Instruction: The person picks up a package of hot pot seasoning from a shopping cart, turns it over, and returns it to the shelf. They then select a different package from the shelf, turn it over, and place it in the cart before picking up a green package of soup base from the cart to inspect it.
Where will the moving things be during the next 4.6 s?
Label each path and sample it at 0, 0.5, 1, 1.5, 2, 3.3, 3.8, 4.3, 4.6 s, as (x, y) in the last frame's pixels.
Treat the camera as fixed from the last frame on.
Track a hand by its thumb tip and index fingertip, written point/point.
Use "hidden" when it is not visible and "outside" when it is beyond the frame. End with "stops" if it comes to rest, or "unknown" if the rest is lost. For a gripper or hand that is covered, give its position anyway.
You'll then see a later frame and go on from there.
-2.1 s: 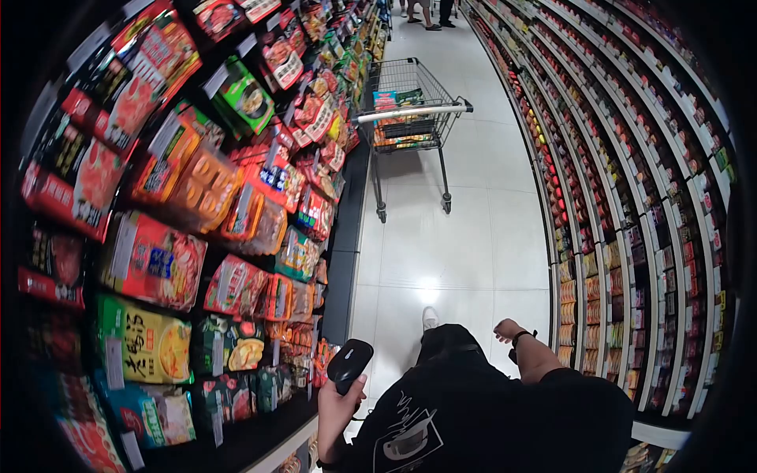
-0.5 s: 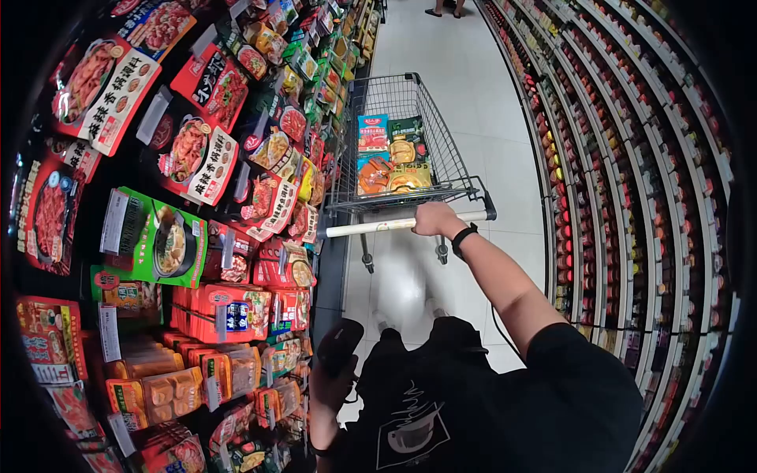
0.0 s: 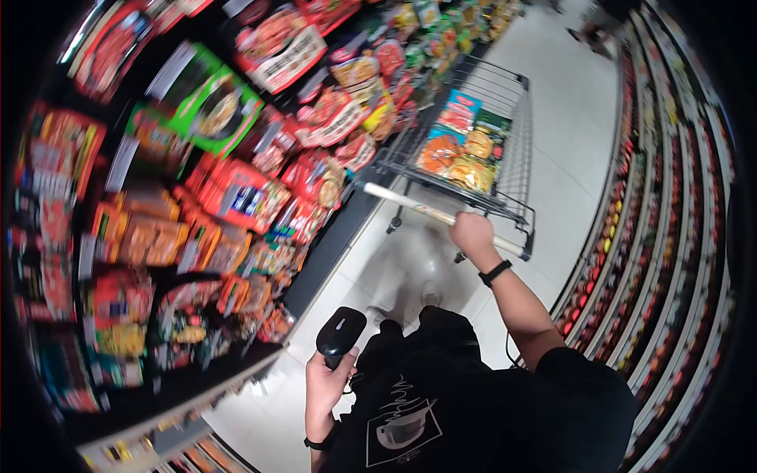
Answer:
black handheld barcode scanner: (339, 333) (314, 435) outside outside outside outside outside outside outside
wire shopping cart: (465, 154) (458, 184) (444, 220) (407, 269) (367, 308) (283, 399) (281, 417) (306, 426) (318, 426)
left hand: (354, 350)/(350, 353) (328, 442)/(330, 442) outside outside outside outside outside outside outside
right hand: (455, 226)/(461, 226) (413, 258)/(428, 256) (419, 301)/(430, 292) (379, 350)/(390, 343) (332, 378)/(342, 375) (289, 469)/(301, 464) outside outside outside

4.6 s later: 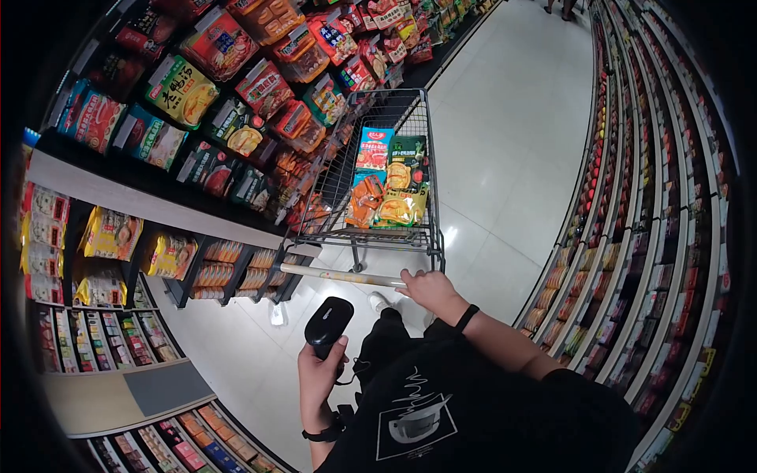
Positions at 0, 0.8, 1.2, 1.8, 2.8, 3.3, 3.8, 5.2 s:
black handheld barcode scanner: (328, 324) (304, 203) (295, 158) (323, 83) (322, 63) (322, 69) (323, 76) (282, 120)
wire shopping cart: (381, 187) (406, 147) (427, 133) (438, 98) stops
dark green duck soup base package: (407, 163) (407, 163) (407, 163) (407, 163) (407, 163) (460, 97) (459, 101) (389, 28)
left hand: (343, 339)/(338, 341) (315, 214)/(313, 219) (303, 167)/(302, 173) (331, 89)/(328, 94) (330, 64)/(327, 68) (332, 65)/(320, 75) (332, 76)/(327, 79) (293, 122)/(292, 128)
right hand: (399, 290)/(412, 279) (423, 219)/(437, 214) (456, 181)/(460, 181) (442, 108)/(448, 114) (451, 92)/(452, 96) (455, 91)/(467, 95) (450, 91)/(459, 96) (383, 16)/(385, 17)

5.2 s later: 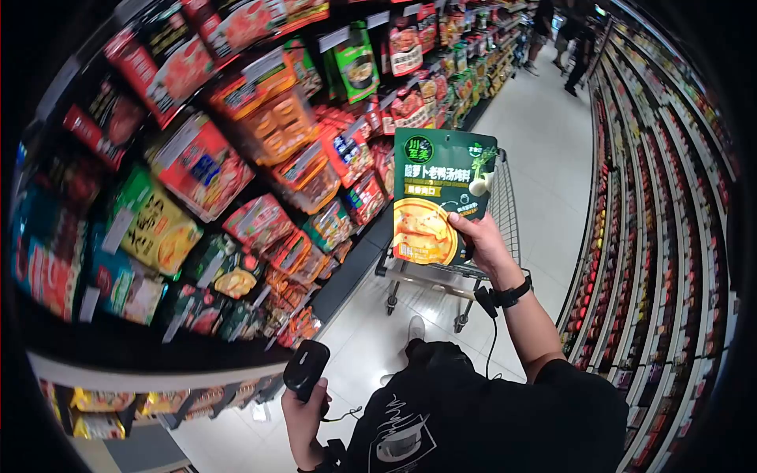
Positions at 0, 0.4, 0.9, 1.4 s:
black handheld barcode scanner: (306, 367) (282, 426) (281, 447) (296, 417)
dark green duck soup base package: (439, 195) (363, 251) (309, 283) (303, 294)
left hand: (323, 380)/(320, 379) (299, 436)/(300, 439) (301, 459)/(299, 454) (315, 432)/(316, 431)
right hand: (452, 216)/(449, 205) (352, 282)/(337, 295) (268, 355)/(265, 367) (275, 338)/(270, 354)

